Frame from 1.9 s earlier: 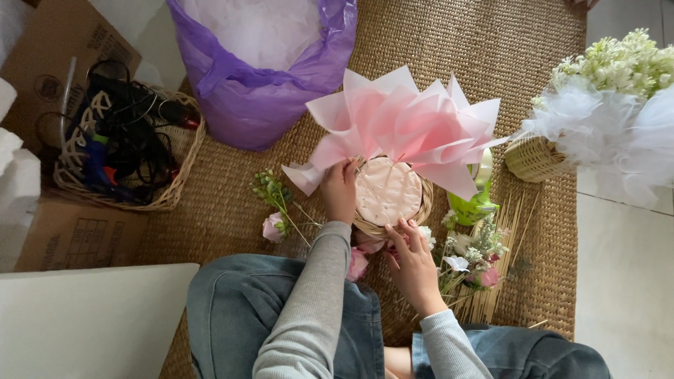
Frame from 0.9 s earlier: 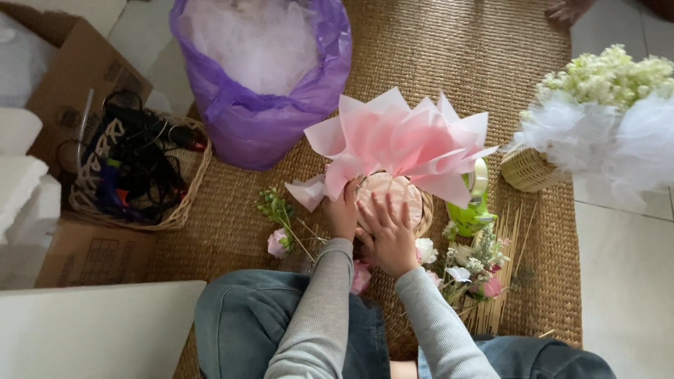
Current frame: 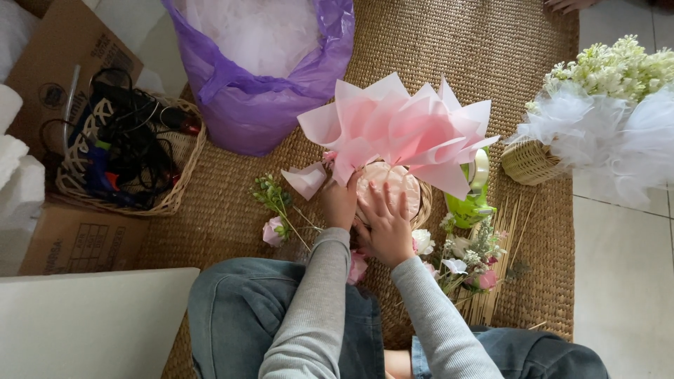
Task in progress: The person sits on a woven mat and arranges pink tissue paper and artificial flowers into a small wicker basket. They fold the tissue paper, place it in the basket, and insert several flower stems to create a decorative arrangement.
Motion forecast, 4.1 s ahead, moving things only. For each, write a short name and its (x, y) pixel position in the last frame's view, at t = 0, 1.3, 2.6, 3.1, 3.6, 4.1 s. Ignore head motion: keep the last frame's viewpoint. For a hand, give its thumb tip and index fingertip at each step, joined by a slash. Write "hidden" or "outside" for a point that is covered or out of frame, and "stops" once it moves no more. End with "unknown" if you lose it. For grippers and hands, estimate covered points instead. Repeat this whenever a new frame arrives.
left hand: (363, 174)/(353, 172) (359, 172)/(348, 171) (356, 164)/(340, 161) (356, 166)/(355, 164) (356, 165)/(350, 162) (361, 171)/(363, 168)

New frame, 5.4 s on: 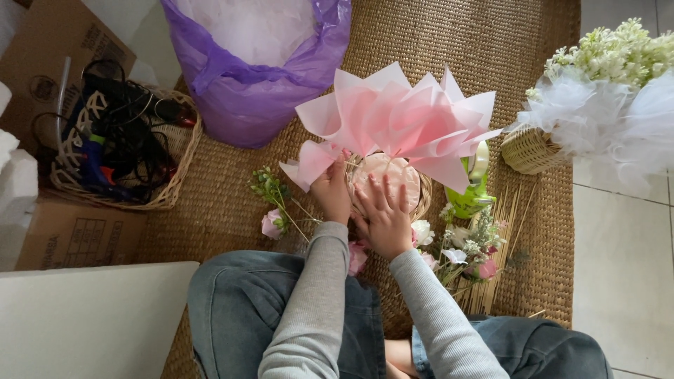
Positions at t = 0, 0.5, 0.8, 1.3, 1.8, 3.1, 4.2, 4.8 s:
pink tissue paper on a skewer: (317, 159) (153, 138) (137, 164) (177, 155) (191, 156) (194, 164) (218, 155) (220, 158)
bamboo skewer: hidden hidden hidden hidden hidden (619, 239) (428, 156) (424, 160)
left hand: (344, 157)/(340, 151) (202, 134)/(202, 130) (186, 145)/(190, 139) (225, 146)/(224, 140) (241, 148)/(236, 145) (239, 157)/(243, 154) (253, 150)/(259, 144) (255, 152)/(264, 147)
right hand: (349, 215)/(353, 185) (346, 219)/(356, 186) (400, 237)/(415, 219) (474, 281)/(472, 287) (504, 264)/(504, 263) (588, 259)/(591, 247) (373, 176)/(372, 174) (373, 173)/(372, 174)

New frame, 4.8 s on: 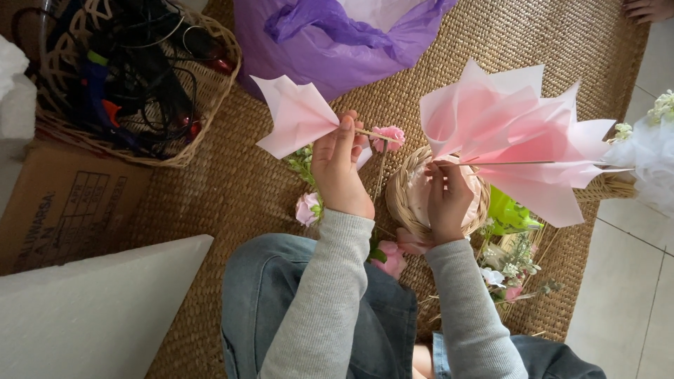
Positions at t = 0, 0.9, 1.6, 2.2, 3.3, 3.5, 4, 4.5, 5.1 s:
pink tissue paper on a skewer: (297, 116) (359, 138) (402, 128) (404, 128) (407, 132) (412, 132) (412, 127) (411, 132) (399, 131)
bamboo skewer: (500, 163) (487, 159) (478, 169) (476, 168) (499, 152) (494, 149) (508, 151) (510, 152) (513, 147)
left hand: (346, 119)/(349, 114) (391, 150)/(381, 149) (409, 142)/(397, 134) (410, 145)/(403, 142) (413, 153)/(404, 152) (417, 154)/(413, 155) (420, 156)/(408, 149) (422, 161)/(414, 158) (412, 163)/(412, 156)
right hand: (436, 164)/(434, 165) (424, 165)/(424, 165) (437, 161)/(436, 160) (436, 161)/(433, 159) (441, 160)/(438, 161) (439, 160)/(436, 161) (446, 161)/(442, 164) (449, 163)/(444, 166) (451, 166)/(445, 169)

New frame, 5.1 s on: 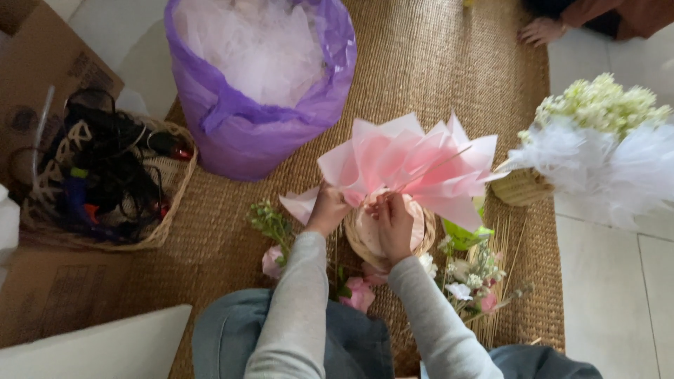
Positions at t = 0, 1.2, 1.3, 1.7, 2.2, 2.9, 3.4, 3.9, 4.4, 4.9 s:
pink tissue paper on a skewer: (342, 176) (346, 181) (345, 182) (343, 182) (346, 183) (346, 179) (351, 179) (346, 195) (348, 203) (351, 194)
bamboo skewer: (430, 171) (421, 218) (417, 219) (421, 217) (426, 211) (423, 213) (424, 211) (429, 210) (529, 298) (443, 296)
left hand: (360, 201)/(359, 195) (363, 203)/(347, 188) (361, 205)/(345, 188) (359, 198)/(349, 181) (357, 196)/(337, 184) (358, 197)/(352, 196) (359, 197)/(353, 199) (352, 203)/(343, 181) (334, 210)/(342, 181) (255, 170)/(255, 158)
right hand: (383, 197)/(381, 200) (392, 231)/(391, 230) (391, 232)/(390, 231) (393, 230)/(390, 227) (394, 227)/(392, 225) (395, 226)/(392, 225) (393, 229)/(390, 228) (395, 230)/(392, 229) (479, 300)/(472, 290) (406, 313)/(409, 313)

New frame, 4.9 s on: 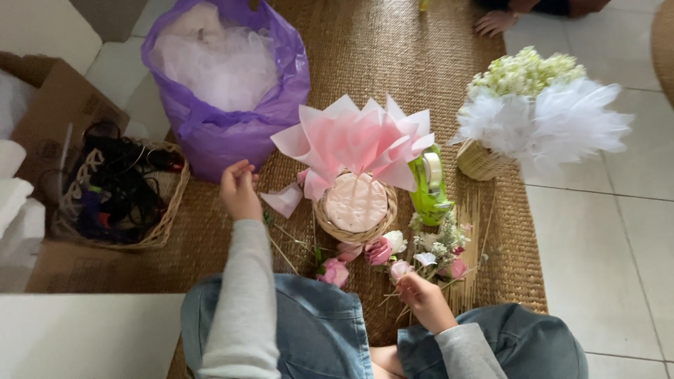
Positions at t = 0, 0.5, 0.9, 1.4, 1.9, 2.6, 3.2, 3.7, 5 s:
folded pink tissue paper: (282, 200) (293, 199) (301, 197) (408, 258) (412, 221) (419, 218) (412, 208) (412, 207) (425, 243)
bamboo skewer: (432, 273) (409, 276) (417, 278) (466, 280) (450, 267) (454, 285) (431, 313) (389, 331) (405, 328)
left hand: (247, 173)/(246, 163) (294, 200)/(292, 204) (291, 201)/(291, 200) (390, 266)/(390, 251) (398, 252)/(385, 227) (409, 233)/(409, 228) (404, 233)/(407, 226) (404, 225)/(405, 218) (403, 248)/(407, 246)
right hand: (399, 292)/(401, 291) (398, 305)/(394, 301) (393, 295)/(395, 300) (408, 279)/(398, 278) (418, 263)/(413, 265) (414, 279)/(406, 279) (407, 297)/(401, 291) (417, 288)/(404, 271) (431, 271)/(425, 258)

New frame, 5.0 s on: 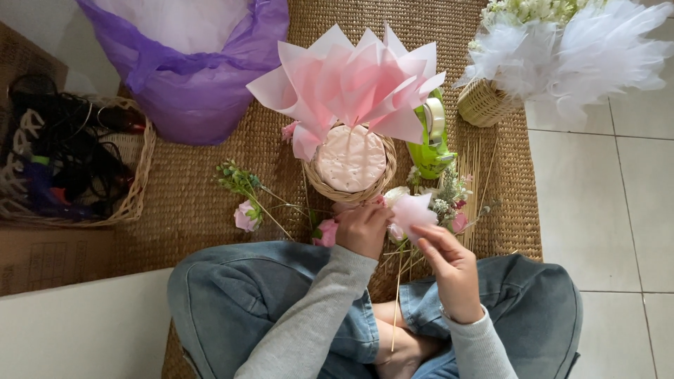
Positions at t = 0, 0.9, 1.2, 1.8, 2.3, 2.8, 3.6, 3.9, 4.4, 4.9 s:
folded pink tissue paper: (413, 214) (417, 216) (422, 218) (205, 164) (222, 194) (226, 184) (193, 190) (198, 180) (217, 194) (241, 287)
bright pink artificial rose: (326, 233) (326, 233) (326, 233) (326, 233) (326, 233) (301, 247) (325, 252) hidden hidden hidden
green artificial sprig: (239, 178) (239, 178) (239, 178) hidden hidden (185, 246) (162, 258) stops
left hand: (388, 216)/(392, 214) (416, 238)/(409, 228) (415, 242)/(409, 233) (244, 181)/(213, 159) (249, 200)/(210, 184) (254, 195)/(216, 185) (211, 200)/(202, 196) (221, 202)/(221, 208) (244, 218)/(233, 202) (225, 254)/(242, 232)
right hand: (420, 242)/(413, 228) (427, 230)/(424, 218) (452, 216)/(447, 208) (372, 253)/(371, 241) (367, 251)/(370, 238) (309, 266)/(310, 244) (314, 215)/(314, 206) (317, 209)/(323, 192) (293, 205)/(298, 200) (284, 240)/(283, 226)

